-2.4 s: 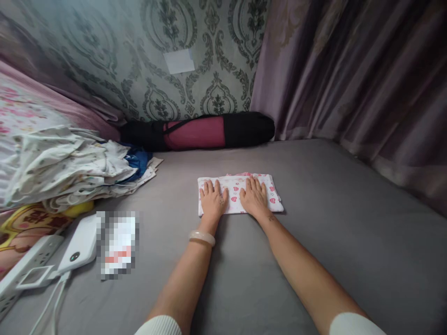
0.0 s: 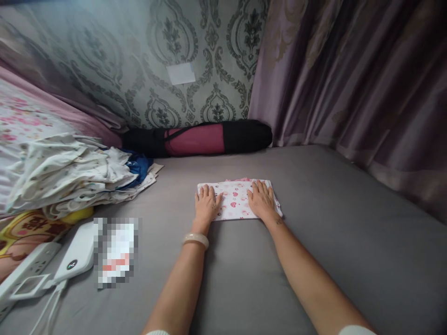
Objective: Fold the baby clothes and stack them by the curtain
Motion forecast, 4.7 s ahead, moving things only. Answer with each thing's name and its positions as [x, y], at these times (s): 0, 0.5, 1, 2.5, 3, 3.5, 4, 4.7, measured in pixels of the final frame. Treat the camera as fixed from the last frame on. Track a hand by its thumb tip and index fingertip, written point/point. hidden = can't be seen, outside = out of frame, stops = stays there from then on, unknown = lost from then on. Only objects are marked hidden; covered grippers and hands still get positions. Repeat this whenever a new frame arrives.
left hand: [221, 195]/[213, 188] [221, 191]/[213, 183] [222, 193]/[213, 184] [215, 188]/[218, 184] [193, 186]/[197, 184] stops
right hand: [250, 191]/[254, 183] [251, 189]/[255, 181] [249, 190]/[253, 182] [231, 194]/[232, 185] [220, 195]/[223, 185] [211, 195]/[216, 185] [202, 197]/[206, 187] [197, 198]/[198, 189]

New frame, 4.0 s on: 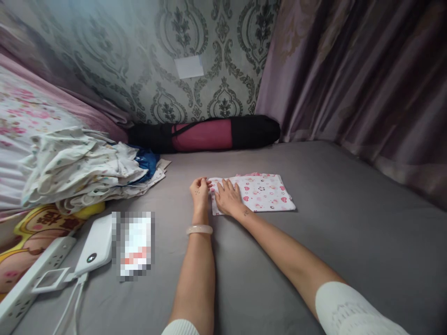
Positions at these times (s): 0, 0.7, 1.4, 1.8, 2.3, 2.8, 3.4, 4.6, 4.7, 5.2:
right hand: [215, 191]/[217, 182] [210, 193]/[210, 184] [230, 195]/[229, 182] [244, 190]/[242, 181] [259, 185]/[259, 176] [268, 180]/[266, 179] [272, 178]/[270, 176] [299, 216]/[284, 214] [290, 209]/[280, 209] [249, 197]/[243, 187]

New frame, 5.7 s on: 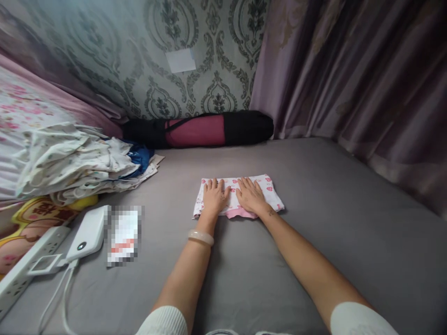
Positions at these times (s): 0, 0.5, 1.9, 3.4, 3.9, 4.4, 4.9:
left hand: [229, 188]/[222, 180] [221, 186]/[212, 181] [218, 188]/[213, 182] [233, 192]/[225, 184] [226, 191]/[224, 185] [217, 190]/[217, 185] [205, 185]/[208, 181]
right hand: [238, 190]/[239, 180] [249, 186]/[252, 178] [256, 186]/[259, 178] [244, 190]/[245, 182] [237, 190]/[238, 181] [227, 191]/[232, 182] [215, 189]/[219, 181]

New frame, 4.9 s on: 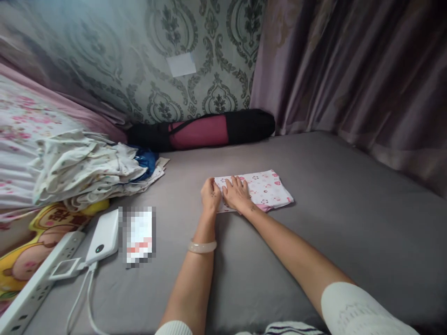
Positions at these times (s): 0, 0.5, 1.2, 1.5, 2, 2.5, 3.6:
left hand: [214, 183]/[216, 179] [208, 183]/[211, 179] [197, 183]/[199, 179] [195, 183]/[197, 179] [196, 183]/[198, 180] [201, 184]/[202, 180] [224, 190]/[226, 185]
right hand: [224, 187]/[226, 179] [221, 187]/[224, 180] [207, 189]/[209, 180] [206, 191]/[208, 181] [210, 191]/[211, 181] [221, 189]/[221, 180] [232, 188]/[233, 179]

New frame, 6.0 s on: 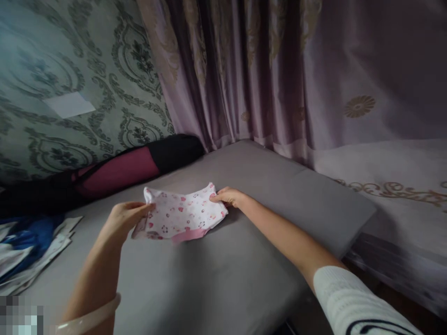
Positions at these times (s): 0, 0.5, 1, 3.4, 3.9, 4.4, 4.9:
white baby top with pink print and pink collar: [183, 214] [258, 171] [273, 164] hidden hidden hidden hidden
left hand: [157, 205]/[152, 210] [235, 171]/[234, 176] [255, 174]/[254, 177] [121, 282]/[129, 282] outside outside outside
right hand: [211, 200]/[214, 201] [275, 150]/[277, 153] [285, 142]/[290, 144] unknown

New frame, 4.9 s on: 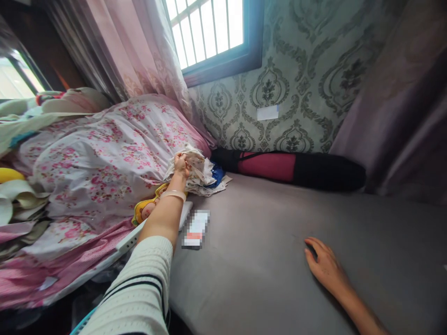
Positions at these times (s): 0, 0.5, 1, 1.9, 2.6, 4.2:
cream long-sleeved baby top with small print: [193, 167] [233, 196] [277, 211] [351, 252] [381, 254] [321, 208]
left hand: [186, 155]/[185, 153] [221, 159]/[224, 155] [277, 174]/[292, 176] [328, 219]/[336, 211] [386, 217]/[384, 219] [281, 170]/[278, 171]
right hand: [308, 249]/[303, 242] [307, 250]/[301, 242] [297, 222]/[307, 214] [386, 227]/[370, 221] [399, 231]/[390, 219] [391, 190]/[387, 190]

